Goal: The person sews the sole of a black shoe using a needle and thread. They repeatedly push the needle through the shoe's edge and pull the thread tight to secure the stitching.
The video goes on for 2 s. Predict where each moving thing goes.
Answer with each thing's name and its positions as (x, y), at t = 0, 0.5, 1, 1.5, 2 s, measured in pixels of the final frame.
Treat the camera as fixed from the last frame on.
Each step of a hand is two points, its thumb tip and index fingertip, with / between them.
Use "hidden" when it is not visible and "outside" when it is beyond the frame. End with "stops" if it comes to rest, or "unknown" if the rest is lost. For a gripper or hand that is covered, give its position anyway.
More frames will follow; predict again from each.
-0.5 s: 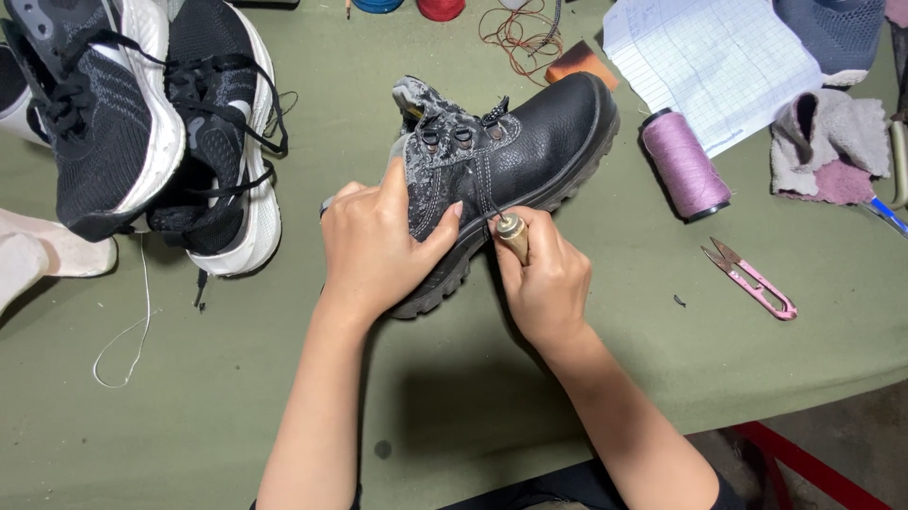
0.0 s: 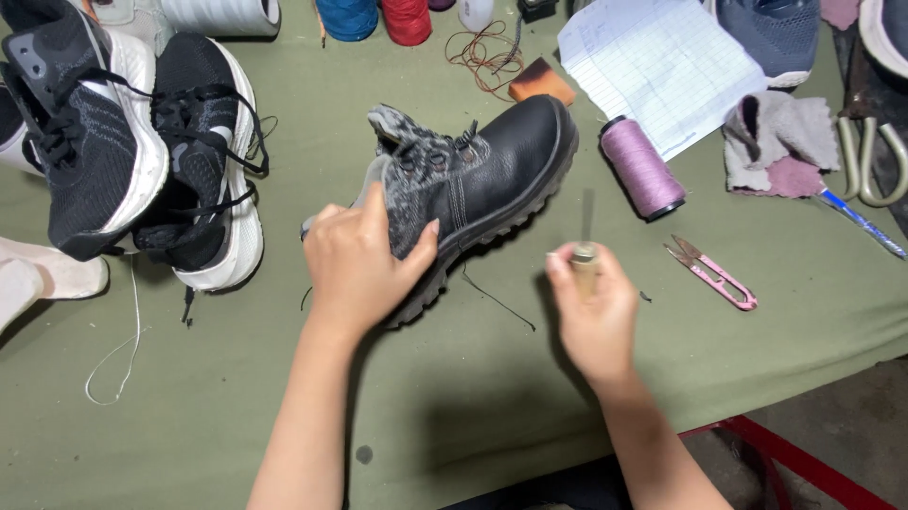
black leather work shoe: (454, 195) (499, 262) (525, 301) (484, 222) (449, 195)
wooden-handled sewing awl: (585, 258) (649, 286) (640, 323) (599, 296) (522, 273)
left hand: (436, 228)/(388, 218) (522, 347)/(511, 334) (539, 382)/(541, 396) (503, 282)/(462, 273) (407, 189)/(372, 209)
right hand: (554, 261)/(555, 259) (600, 286)/(617, 296) (600, 318)/(607, 329) (570, 299)/(561, 285) (496, 276)/(489, 263)

